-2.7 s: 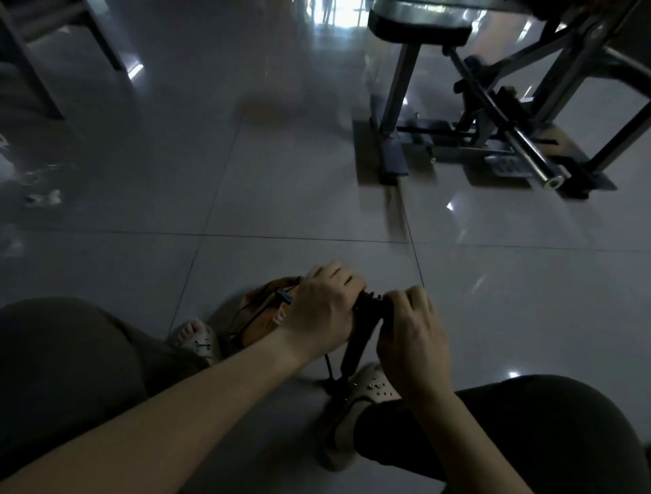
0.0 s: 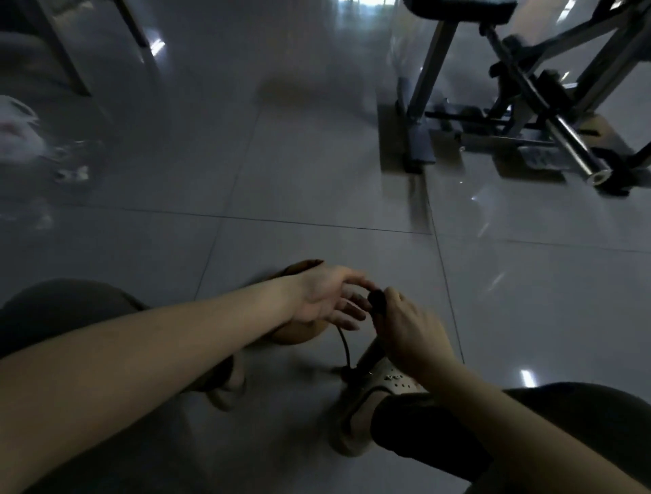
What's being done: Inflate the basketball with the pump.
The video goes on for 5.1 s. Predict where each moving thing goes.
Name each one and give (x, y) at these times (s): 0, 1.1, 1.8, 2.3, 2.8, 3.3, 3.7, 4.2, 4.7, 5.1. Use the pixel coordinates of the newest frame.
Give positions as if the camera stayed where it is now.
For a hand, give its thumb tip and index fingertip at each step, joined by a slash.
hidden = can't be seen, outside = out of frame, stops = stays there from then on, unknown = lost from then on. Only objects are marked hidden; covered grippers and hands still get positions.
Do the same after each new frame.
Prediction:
orange basketball: (293, 306) (293, 306) (293, 306) (293, 306) (293, 306) (298, 295) (300, 291) (299, 326) (284, 320) (253, 324)
black hand pump with hose: (372, 351) (362, 337) (373, 338) (363, 345) (363, 343) (355, 346) (355, 346) (372, 333) (359, 347) (355, 354)
left hand: (366, 280)/(377, 298) (354, 293)/(370, 298) (390, 287)/(383, 295) (369, 294)/(370, 300) (329, 298)/(327, 289) (277, 313)/(267, 287) (277, 305)/(279, 300) (326, 329)/(312, 327) (275, 326)/(275, 326) (265, 327)/(263, 326)
right hand: (372, 303)/(380, 305) (363, 321)/(370, 276) (379, 315)/(391, 276) (370, 327)/(375, 288) (369, 315)/(372, 289) (363, 322)/(361, 283) (361, 331)/(362, 297) (388, 289)/(391, 254) (371, 326)/(374, 293) (363, 330)/(359, 297)

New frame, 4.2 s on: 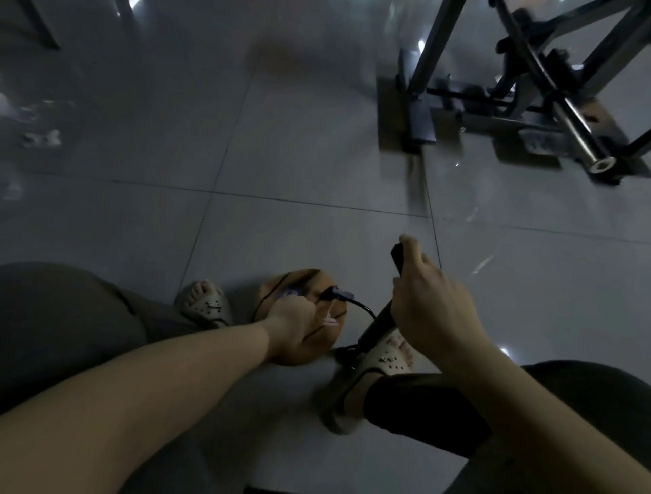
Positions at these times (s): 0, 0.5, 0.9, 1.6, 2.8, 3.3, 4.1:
orange basketball: (300, 314) (284, 307) (250, 310) (253, 310) (259, 307) stops
black hand pump with hose: (380, 324) (361, 335) (358, 342) (364, 336) (361, 343) (362, 340) (358, 343)
left hand: (326, 315)/(311, 313) (272, 311)/(272, 312) (262, 312)/(259, 310) (278, 351)/(286, 303) (280, 339)/(293, 290) (285, 332)/(292, 288) (275, 333)/(290, 290)
right hand: (398, 278)/(403, 242) (374, 314)/(378, 280) (365, 318)/(363, 284) (380, 306)/(380, 271) (376, 319)/(379, 284) (367, 306)/(370, 274) (369, 324)/(373, 294)

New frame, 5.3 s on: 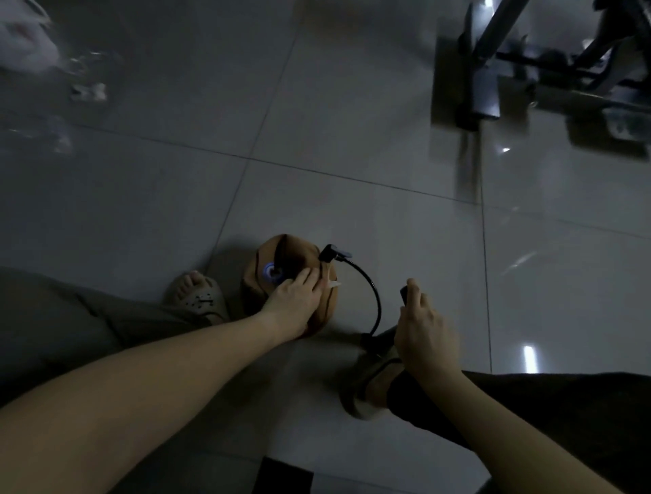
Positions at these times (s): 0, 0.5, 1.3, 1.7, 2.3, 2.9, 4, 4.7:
black hand pump with hose: (391, 336) (434, 321) (392, 336) (435, 319) (392, 336) (434, 325) (435, 325) (391, 337)
right hand: (405, 313)/(412, 283) (462, 255)/(473, 228) (407, 300)/(411, 275) (461, 252)/(472, 229) (405, 312)/(411, 283) (465, 262)/(476, 240) (463, 263)/(474, 240) (406, 308)/(409, 284)

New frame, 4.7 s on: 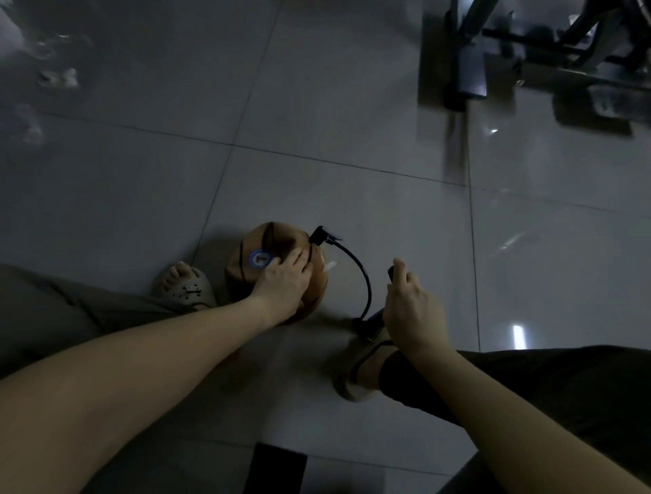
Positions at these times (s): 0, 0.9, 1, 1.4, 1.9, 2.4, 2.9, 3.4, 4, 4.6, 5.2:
black hand pump with hose: (379, 319) (382, 321) (379, 320) (390, 312) (386, 322) (382, 318) (402, 316) (379, 320) (395, 325) (379, 322) (390, 316)
left hand: (299, 297)/(310, 258) (300, 292)/(310, 252) (301, 292)/(312, 253) (302, 287)/(311, 250) (303, 286)/(313, 248) (300, 287)/(310, 253) (304, 288)/(311, 251) (300, 288)/(310, 254) (301, 290)/(315, 251) (297, 298)/(313, 255) (292, 295)/(296, 245)
right hand: (393, 289)/(396, 265) (395, 291)/(403, 266) (392, 298)/(399, 270) (403, 268)/(410, 242) (401, 286)/(411, 258) (393, 288)/(397, 258) (424, 266)/(433, 240) (393, 297)/(397, 266) (419, 288)/(423, 247) (393, 298)/(395, 268) (414, 272)/(417, 246)

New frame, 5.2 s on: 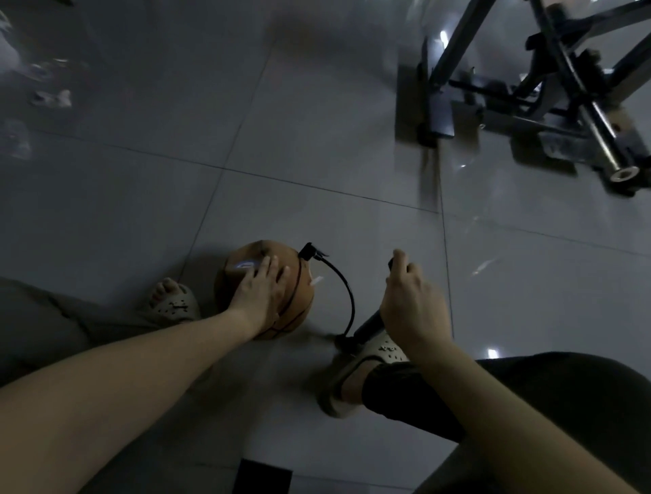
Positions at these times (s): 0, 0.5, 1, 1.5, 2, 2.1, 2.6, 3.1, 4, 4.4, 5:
black hand pump with hose: (373, 323) (360, 330) (388, 313) (363, 327) (374, 318) (387, 310) (361, 332) (376, 319) (360, 332) (389, 310) (360, 331)
right hand: (394, 283)/(396, 260) (377, 305)/(378, 279) (413, 259)/(418, 240) (381, 294)/(386, 271) (395, 272)/(398, 249) (411, 259)/(414, 237) (377, 309)/(382, 279) (396, 275)/(399, 255) (373, 306)/(378, 280) (418, 259)/(419, 235) (376, 308)/(380, 279)

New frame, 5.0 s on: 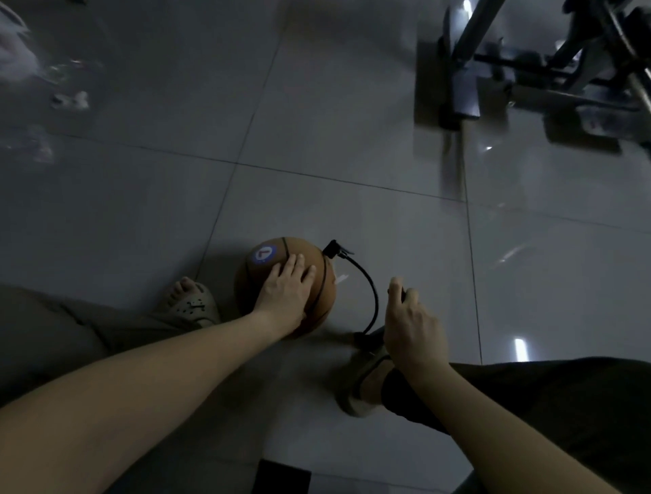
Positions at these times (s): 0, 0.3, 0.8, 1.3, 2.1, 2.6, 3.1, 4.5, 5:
black hand pump with hose: (379, 335) (384, 338) (393, 336) (379, 338) (384, 338) (379, 342) (393, 334) (383, 338) (384, 337)
right hand: (395, 311)/(399, 280) (396, 308)/(398, 277) (421, 287)/(419, 267) (394, 311)/(396, 286) (405, 303)/(404, 281) (389, 308)/(391, 283) (416, 286)/(416, 269) (401, 312)/(400, 283) (397, 304)/(394, 278)

